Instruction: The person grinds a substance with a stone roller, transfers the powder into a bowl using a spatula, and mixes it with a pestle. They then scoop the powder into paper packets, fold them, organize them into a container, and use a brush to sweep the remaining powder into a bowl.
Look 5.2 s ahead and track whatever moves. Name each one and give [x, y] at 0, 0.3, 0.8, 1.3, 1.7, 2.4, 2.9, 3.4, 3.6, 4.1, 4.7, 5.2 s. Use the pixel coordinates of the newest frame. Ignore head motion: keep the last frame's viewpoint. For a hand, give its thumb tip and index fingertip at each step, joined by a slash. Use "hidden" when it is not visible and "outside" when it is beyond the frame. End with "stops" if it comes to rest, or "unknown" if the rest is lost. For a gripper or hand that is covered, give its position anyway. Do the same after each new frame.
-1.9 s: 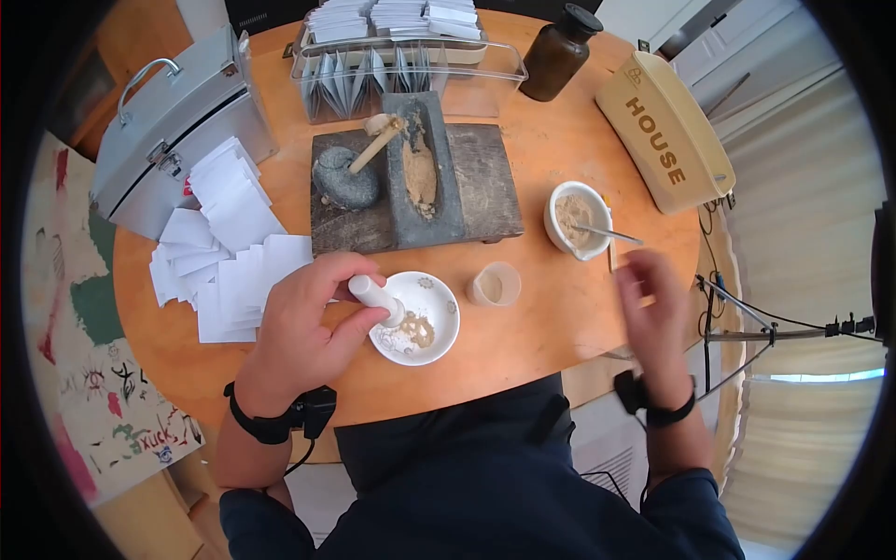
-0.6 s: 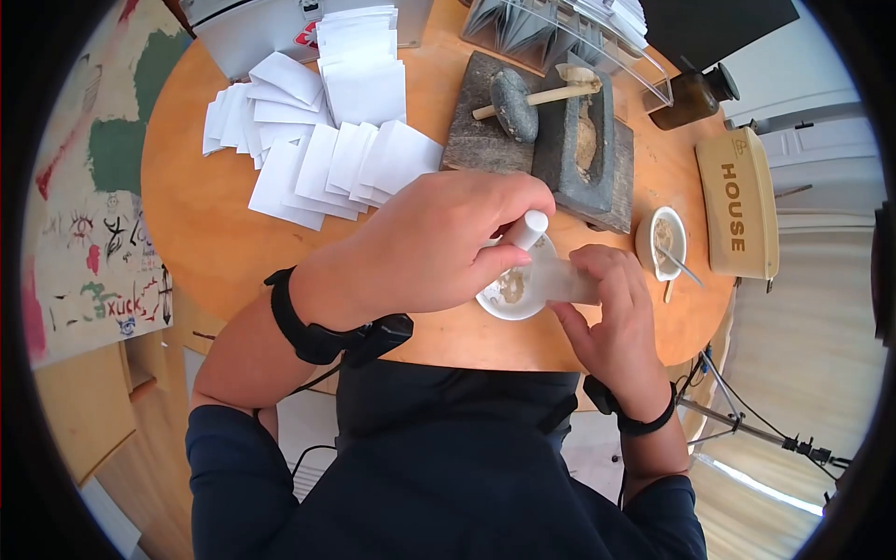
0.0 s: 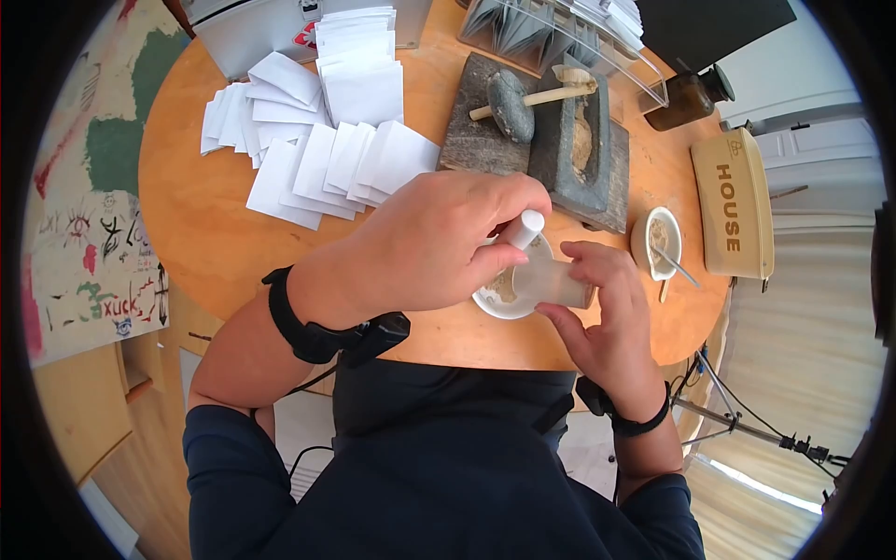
small translucent plastic cup: [552, 283] [547, 285] [550, 283] [543, 285] [547, 279] [544, 284] [551, 286] [560, 286] [564, 287] [580, 272] [560, 279] [585, 259]
right hand: [548, 308]/[572, 265] [543, 309]/[568, 259] [542, 304]/[573, 258] [538, 305]/[563, 256] [539, 300]/[577, 251] [538, 307]/[582, 280] [539, 311]/[585, 280] [548, 310]/[596, 282] [550, 313]/[597, 286] [586, 289]/[613, 257] [552, 305]/[592, 269] [611, 261]/[618, 228]

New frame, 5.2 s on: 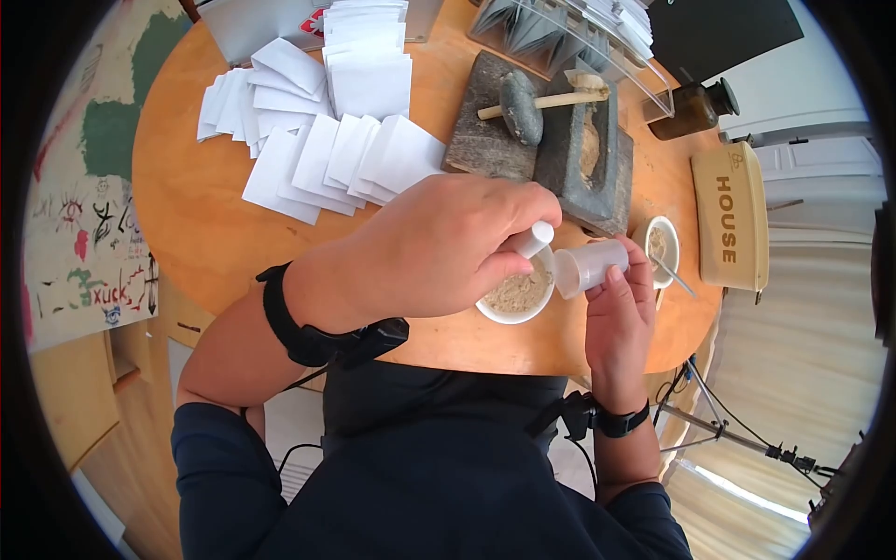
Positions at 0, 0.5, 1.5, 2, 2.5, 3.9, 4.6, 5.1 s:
white ceramic pestle: [531, 242] [532, 241] [528, 254] [531, 254] [531, 263] [526, 266] [526, 259] [524, 254]
small translucent plastic cup: [589, 266] [588, 262] [744, 179] [672, 162] stops
thin metal spatula: [673, 276] [673, 276] [673, 276] [673, 276] [673, 276] [699, 275] [694, 290] [716, 289]
right hand: [613, 269]/[621, 235] [602, 277]/[619, 237] [743, 184]/[738, 162] [665, 172]/[679, 155] [753, 249]/[760, 244] [683, 277]/[685, 271] [659, 291]/[660, 296] [641, 267]/[682, 227]

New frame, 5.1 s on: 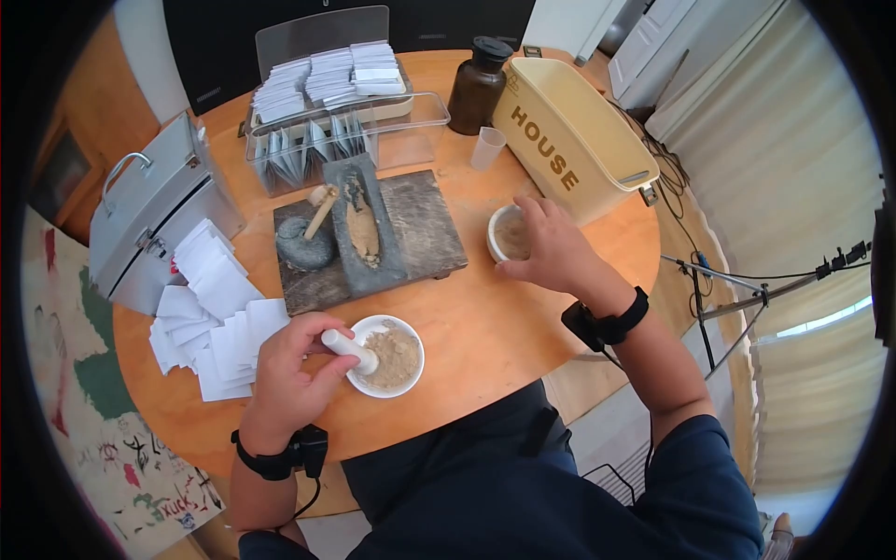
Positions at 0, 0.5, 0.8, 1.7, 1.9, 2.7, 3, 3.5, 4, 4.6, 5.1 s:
thin metal spatula: [550, 239] [534, 217] stops
white spouted mortar: [515, 235] [522, 201] [506, 263] [502, 287] stops
small wooden-handled brush: [556, 250] [556, 250] [553, 246] [546, 238] [560, 220] [547, 205] [534, 206] [558, 231] [562, 243] [523, 191] [512, 183]
right hand: [504, 268]/[524, 201] [511, 234]/[526, 167] [498, 297]/[511, 222] [566, 264]/[570, 263] [571, 231]/[577, 230] [555, 218]/[560, 220] [556, 217]/[560, 217] [577, 245]/[579, 241] [586, 263]/[587, 260] [547, 192]/[545, 188] [535, 186]/[534, 185]

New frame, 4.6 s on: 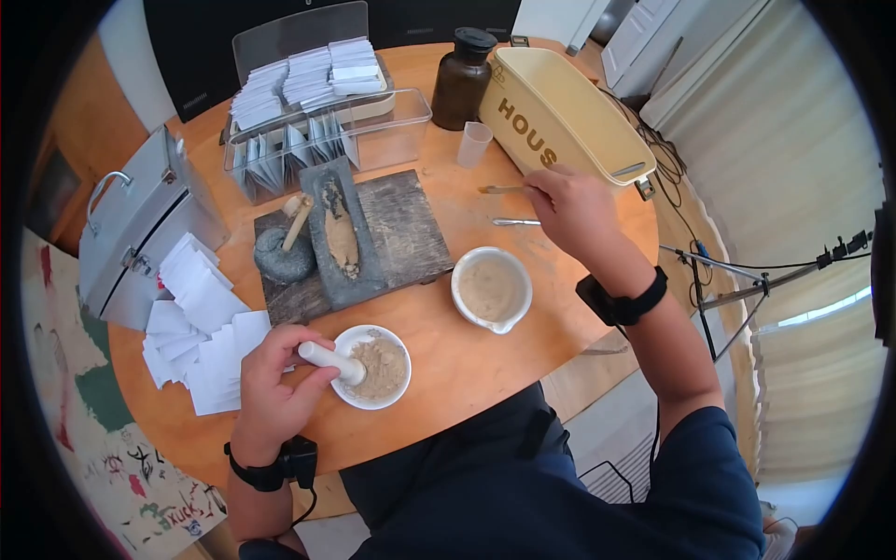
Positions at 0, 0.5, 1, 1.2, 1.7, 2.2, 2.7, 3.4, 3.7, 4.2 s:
small wooden-handled brush: [510, 189] [498, 182] [469, 188] [462, 159] [476, 169] [570, 224] [534, 269] [437, 200] [410, 209] [411, 231]
right hand: [536, 189]/[534, 185] [523, 183]/[522, 182] [489, 181]/[489, 178] [484, 163]/[484, 162] [504, 165]/[497, 163] [589, 232]/[585, 226] [578, 276]/[574, 264] [476, 230]/[465, 205] [434, 252]/[429, 228] [542, 225]/[546, 227]

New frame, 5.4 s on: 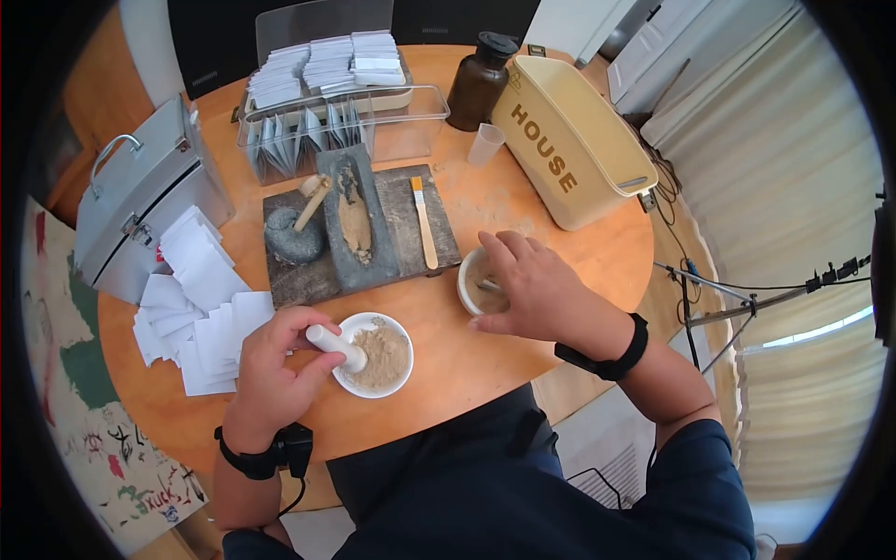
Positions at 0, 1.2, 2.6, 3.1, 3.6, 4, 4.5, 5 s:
white ceramic pestle: [336, 347] [367, 351] [436, 339] [403, 330] [383, 350] [382, 354] [393, 353] [401, 368]
white spouted mortar: [487, 283] [502, 203] stops
left hand: [338, 356]/[325, 323] [376, 366]/[358, 307] [394, 392]/[360, 320] [395, 391]/[358, 320] unknown
right hand: [483, 318]/[492, 239] [397, 341]/[393, 318] [443, 329]/[442, 311] [414, 327]/[412, 307] [396, 345]/[390, 326] [390, 357]/[378, 333] [407, 348]/[393, 325] [413, 364]/[398, 342]

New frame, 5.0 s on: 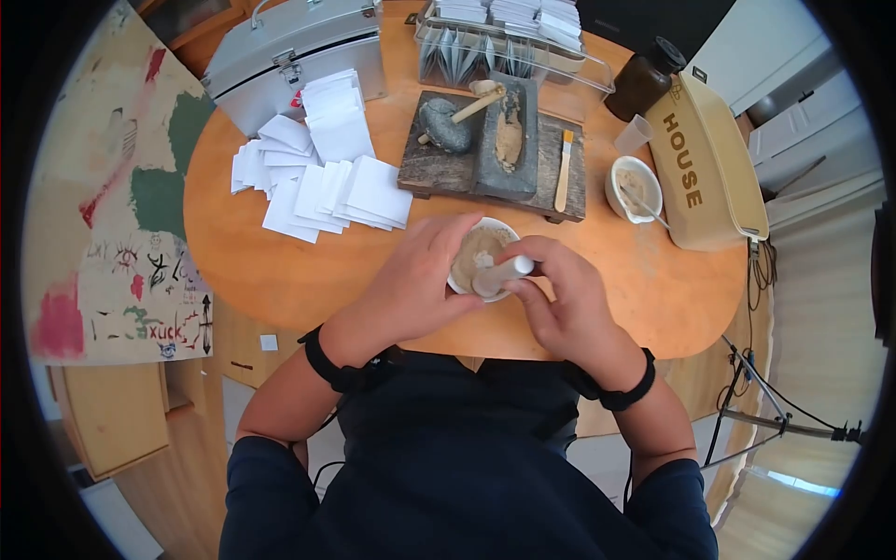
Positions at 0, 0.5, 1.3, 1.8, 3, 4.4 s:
white ceramic pestle: [503, 274] [480, 264] [497, 239] [505, 232] [535, 258] [513, 233]
right hand: [513, 279]/[514, 246] [495, 270]/[491, 240] [508, 242]/[511, 219] [516, 237]/[523, 212] [538, 266]/[549, 240] [520, 244]/[529, 217]

